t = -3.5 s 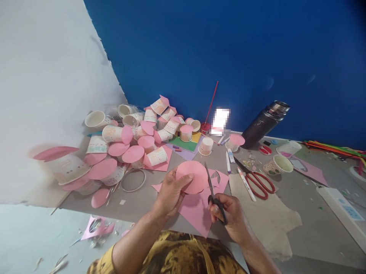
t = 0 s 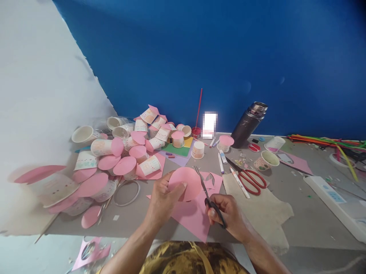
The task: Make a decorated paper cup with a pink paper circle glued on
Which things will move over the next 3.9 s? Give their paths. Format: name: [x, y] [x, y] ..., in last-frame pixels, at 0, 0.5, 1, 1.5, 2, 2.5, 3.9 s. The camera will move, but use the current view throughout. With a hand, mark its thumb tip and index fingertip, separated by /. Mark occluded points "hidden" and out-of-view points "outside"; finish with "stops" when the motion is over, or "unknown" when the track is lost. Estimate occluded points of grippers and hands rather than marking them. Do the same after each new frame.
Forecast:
black-handled scissors: [208, 197] [214, 194] [215, 178] [209, 186] [207, 189] stops
left hand: [187, 183]/[187, 182] [187, 183]/[187, 178] [199, 178]/[191, 169] [193, 169]/[187, 163] [190, 172]/[185, 166] stops
right hand: [205, 209]/[209, 215] [207, 204]/[208, 205] [202, 188]/[206, 184] [210, 198]/[211, 203] [202, 203]/[212, 205] [202, 205]/[212, 207] [200, 204]/[209, 208]

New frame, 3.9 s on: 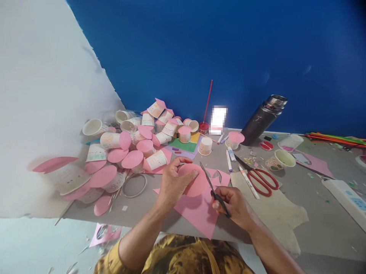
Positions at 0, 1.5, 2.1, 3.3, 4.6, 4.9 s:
pink paper circle: [190, 180] [201, 185] [189, 191] [187, 198] [188, 203] [187, 203]
black-handled scissors: [213, 190] [231, 177] [213, 203] stops
left hand: [197, 170]/[191, 165] [199, 180]/[192, 173] [194, 179]/[192, 180] [195, 185]/[195, 189] [196, 192]/[196, 197] [197, 193]/[197, 197]
right hand: [207, 203]/[216, 207] [213, 188]/[215, 183] [212, 220]/[213, 221] [210, 219]/[219, 221] [212, 224]/[225, 223] [211, 224]/[224, 223]

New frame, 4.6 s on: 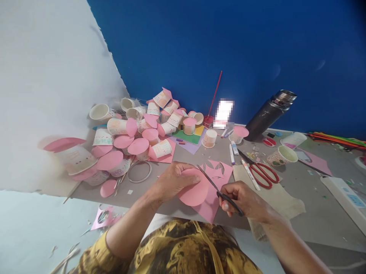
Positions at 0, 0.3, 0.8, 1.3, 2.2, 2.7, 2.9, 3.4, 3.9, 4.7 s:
pink paper circle: [193, 187] [193, 187] [192, 191] [190, 192] [197, 171] [198, 181] [192, 175] [202, 177] [197, 175] [194, 177]
black-handled scissors: [219, 192] [217, 191] [217, 193] [217, 195] [226, 180] [226, 172] [219, 184] [229, 171] [217, 191] [216, 191]
left hand: [202, 178]/[201, 183] [203, 178]/[202, 183] [204, 183]/[203, 186] [201, 185]/[202, 188] [196, 158]/[198, 159] [205, 174]/[202, 173] [197, 166]/[195, 166] [206, 169]/[204, 170] [202, 168]/[202, 167] [198, 171]/[197, 168]
right hand: [217, 207]/[227, 208] [215, 207]/[227, 208] [217, 210]/[228, 210] [216, 211]/[227, 212] [214, 186]/[213, 180] [214, 183]/[216, 183] [219, 189]/[210, 194] [212, 180]/[215, 178] [217, 204]/[213, 207] [217, 204]/[215, 210]

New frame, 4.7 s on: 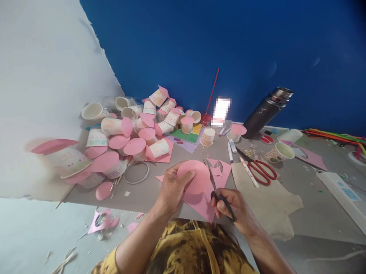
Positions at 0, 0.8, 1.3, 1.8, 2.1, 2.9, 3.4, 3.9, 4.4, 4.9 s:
pink paper circle: [193, 177] [192, 177] [190, 177] [188, 177] [186, 179] [187, 182] [185, 180] [191, 176] [198, 175] [196, 182]
black-handled scissors: [216, 190] [214, 191] [214, 192] [214, 195] [213, 196] [211, 195] [212, 194] [213, 189] [231, 169] [225, 170]
left hand: [197, 170]/[196, 167] [196, 170]/[195, 166] [196, 170]/[195, 165] [193, 170]/[193, 166] [191, 172]/[192, 168] [191, 176]/[194, 172] [190, 173]/[191, 172] [195, 169]/[192, 167] [202, 172]/[200, 166] [201, 173]/[199, 170]
right hand: [217, 203]/[215, 209] [213, 203]/[212, 209] [212, 204]/[212, 209] [210, 207]/[213, 212] [208, 209]/[214, 213] [208, 208]/[212, 212] [208, 204]/[213, 211] [211, 202]/[210, 205] [214, 179]/[216, 175] [206, 186]/[211, 181]

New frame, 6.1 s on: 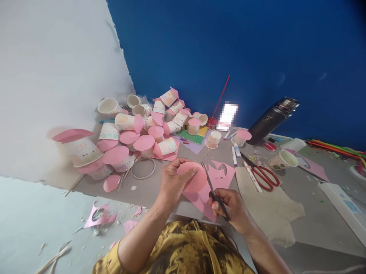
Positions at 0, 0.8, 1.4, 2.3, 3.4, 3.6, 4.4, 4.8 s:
pink paper circle: [191, 177] [193, 177] [199, 176] [208, 162] [203, 159] [202, 158] stops
black-handled scissors: [212, 192] [214, 192] [224, 180] [227, 166] [223, 165] [221, 169] stops
left hand: [198, 168]/[191, 167] [201, 168]/[194, 166] [202, 164]/[195, 164] [208, 153]/[202, 156] [206, 159]/[206, 154] [205, 160]/[204, 154] [203, 162]/[203, 155] [203, 161]/[202, 155]
right hand: [209, 204]/[211, 208] [209, 203]/[213, 208] [210, 193]/[212, 186] [226, 175]/[219, 182] [220, 171]/[215, 177] [222, 175]/[218, 185] [215, 180]/[217, 188] [215, 176]/[220, 188]

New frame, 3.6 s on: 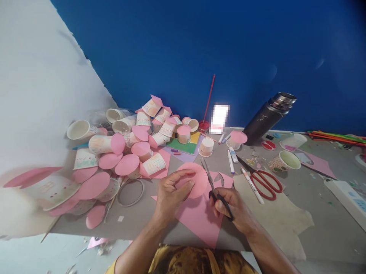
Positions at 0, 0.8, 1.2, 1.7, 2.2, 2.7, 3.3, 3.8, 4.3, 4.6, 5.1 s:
pink paper circle: [192, 180] [190, 182] [190, 182] [198, 187] [206, 190] [195, 179] [208, 190] [207, 187] [210, 191] stops
black-handled scissors: [214, 190] [212, 193] [214, 192] [214, 191] [217, 204] [212, 196] [212, 204] [212, 204] [212, 204] [212, 204] hidden
left hand: [196, 182]/[194, 174] [193, 185]/[193, 175] [192, 183]/[192, 175] [197, 183]/[198, 176] [202, 185]/[201, 180] [196, 202]/[192, 169] [207, 202]/[211, 198] [205, 192]/[197, 174] [206, 193]/[203, 193] [205, 192]/[203, 196] [201, 189]/[200, 196]
right hand: [215, 203]/[213, 208] [208, 208]/[213, 212] [208, 201]/[216, 210] [212, 203]/[211, 209] [208, 203]/[208, 201] [218, 200]/[211, 196] [218, 201]/[218, 186] [217, 196]/[222, 206] [217, 194]/[221, 192] [216, 196]/[220, 190] [209, 200]/[208, 200]

